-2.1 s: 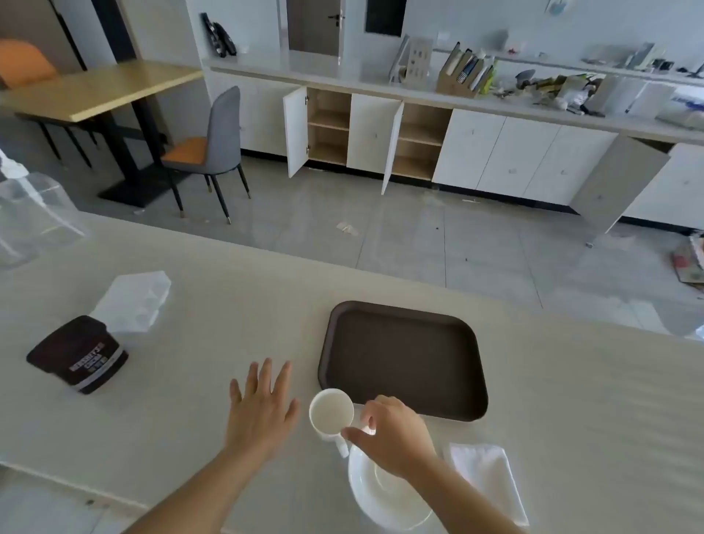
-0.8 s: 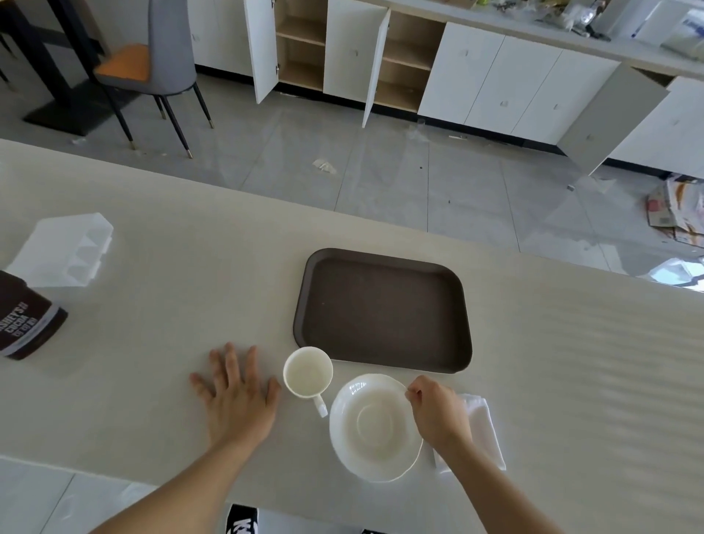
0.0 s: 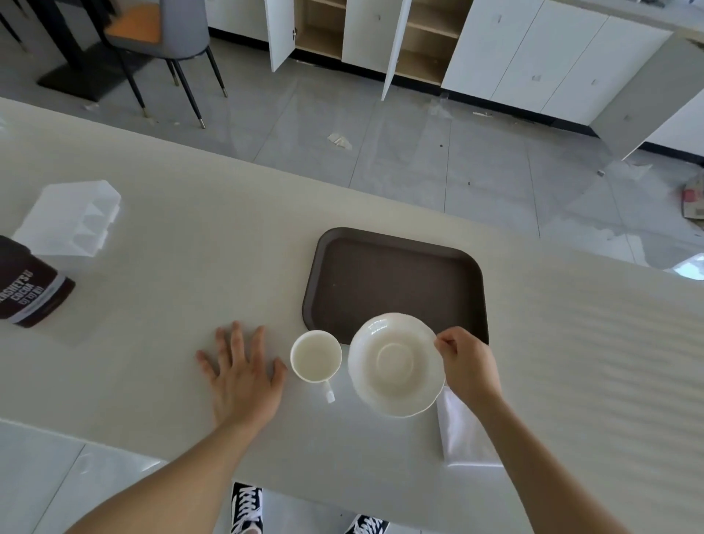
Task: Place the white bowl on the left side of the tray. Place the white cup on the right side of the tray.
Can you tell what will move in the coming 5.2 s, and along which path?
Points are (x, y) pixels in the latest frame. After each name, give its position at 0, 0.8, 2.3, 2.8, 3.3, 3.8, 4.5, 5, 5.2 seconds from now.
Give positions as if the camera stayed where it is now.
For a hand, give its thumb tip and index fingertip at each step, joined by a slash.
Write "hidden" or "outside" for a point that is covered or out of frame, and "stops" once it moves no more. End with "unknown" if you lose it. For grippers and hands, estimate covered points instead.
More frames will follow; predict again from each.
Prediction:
white shallow bowl: (396, 364) (360, 305) (355, 298) stops
white cup with handle: (316, 357) (316, 357) (317, 355) (389, 327) (424, 306) stops
right hand: (443, 341)/(437, 350) (405, 300)/(395, 304) (326, 393)/(337, 395) (415, 346)/(412, 342) (451, 317)/(447, 315) (446, 316)/(442, 312) (454, 317)/(459, 303) (479, 377)/(483, 364) (476, 400)/(506, 382)

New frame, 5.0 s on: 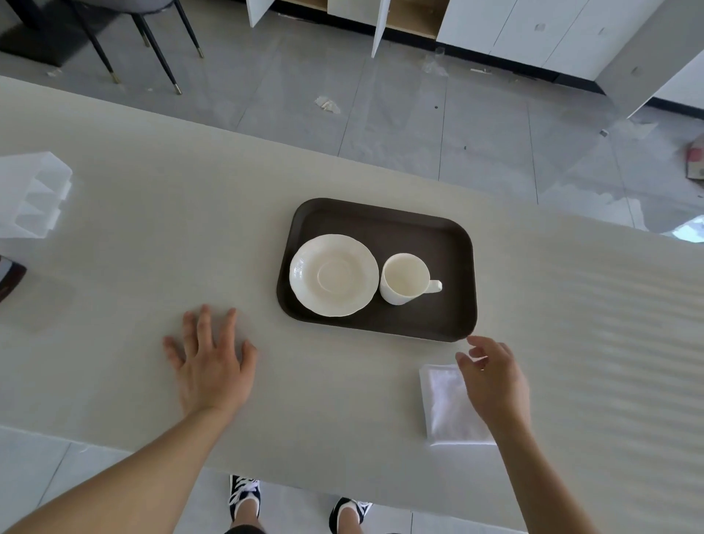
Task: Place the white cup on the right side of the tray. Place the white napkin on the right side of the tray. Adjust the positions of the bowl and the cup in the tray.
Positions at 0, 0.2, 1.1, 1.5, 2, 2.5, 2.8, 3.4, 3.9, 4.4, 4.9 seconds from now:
white shallow bowl: (334, 275) (334, 275) (334, 275) (334, 275) (334, 275) (334, 275) (334, 275) (334, 275) (334, 275) (332, 274) (330, 249)
white folded napkin: (454, 405) (454, 405) (455, 394) (477, 312) (455, 274) (452, 276) (452, 275) (426, 272) stops
right hand: (463, 353)/(468, 339) (460, 376)/(492, 356) (459, 384)/(473, 395) (478, 309)/(498, 312) (467, 269)/(486, 257) (467, 278)/(481, 260) (463, 279)/(488, 257) (406, 225)/(410, 212) (364, 231)/(369, 227) (359, 242)/(355, 246) (366, 227)/(361, 231)

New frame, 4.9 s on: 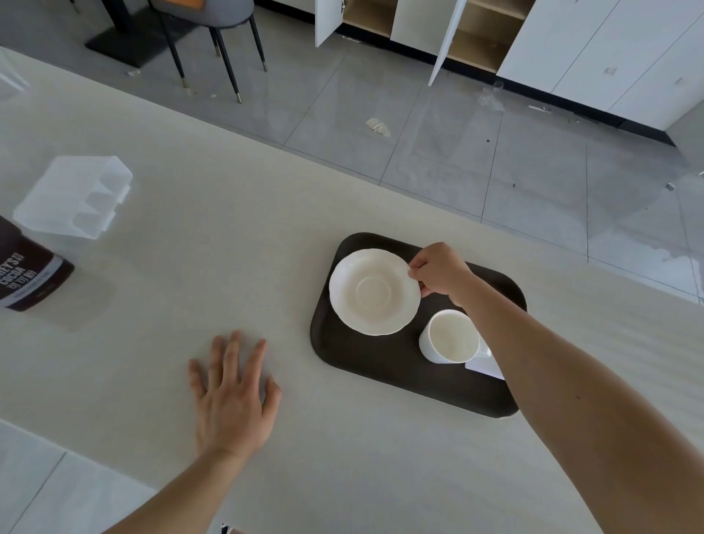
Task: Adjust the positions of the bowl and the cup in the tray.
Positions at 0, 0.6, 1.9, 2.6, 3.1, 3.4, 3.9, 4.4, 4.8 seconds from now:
white shallow bowl: (374, 292) (374, 275) (373, 268) stops
white cup with handle: (450, 337) (450, 337) (450, 337) (450, 337) (450, 336) (449, 336) (449, 305) (450, 293) (448, 282)
right hand: (415, 272)/(409, 275) (417, 269)/(413, 266) (413, 268)/(413, 266) (518, 326)/(482, 316) (479, 346)/(478, 342) (483, 345)/(479, 344) (468, 323)/(471, 335) (454, 315)/(450, 328) (443, 302)/(438, 318)

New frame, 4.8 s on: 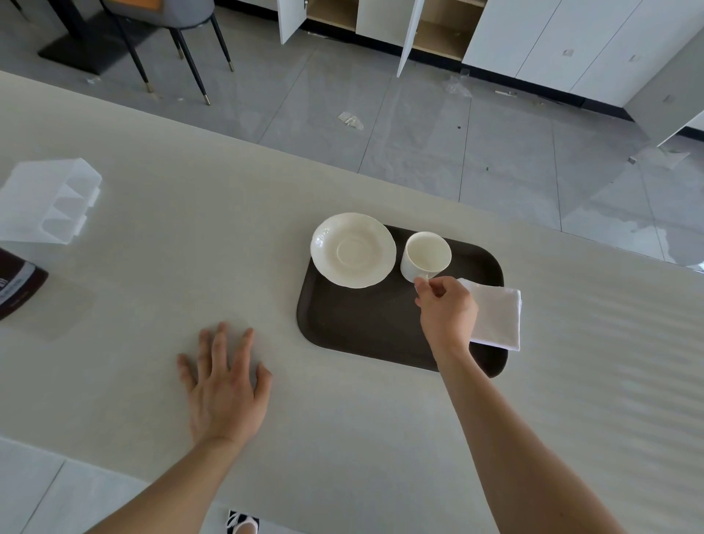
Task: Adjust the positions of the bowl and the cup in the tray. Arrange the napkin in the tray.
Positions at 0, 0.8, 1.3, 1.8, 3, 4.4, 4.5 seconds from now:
white folded napkin: (492, 315) (492, 315) (492, 315) (492, 315) (489, 315) (472, 303) (472, 302)
left hand: (256, 370)/(244, 337) (256, 371)/(244, 336) (257, 370)/(245, 336) (257, 370)/(245, 337) (446, 344)/(439, 328) (441, 324)/(441, 323) (441, 324)/(440, 324)
right hand: (423, 276)/(420, 291) (417, 272)/(418, 285) (433, 286)/(432, 291) (421, 288)/(417, 289) (520, 332)/(519, 333) (484, 335)/(488, 315) (484, 331)/(487, 315)

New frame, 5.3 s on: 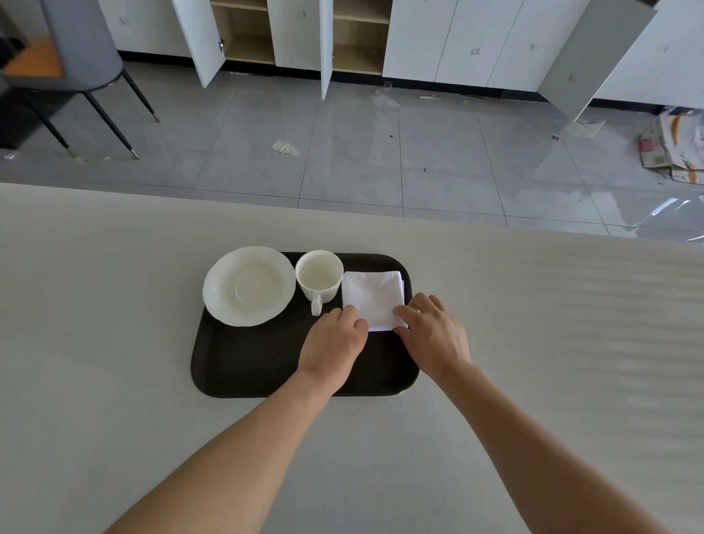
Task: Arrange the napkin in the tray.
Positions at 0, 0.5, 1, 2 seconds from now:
left hand: (334, 352)/(347, 347) (337, 346)/(350, 337) (367, 334)/(366, 311) (377, 349)/(373, 307)
right hand: (403, 328)/(403, 319) (403, 317)/(403, 310) (397, 320)/(400, 302) (396, 313)/(395, 286)

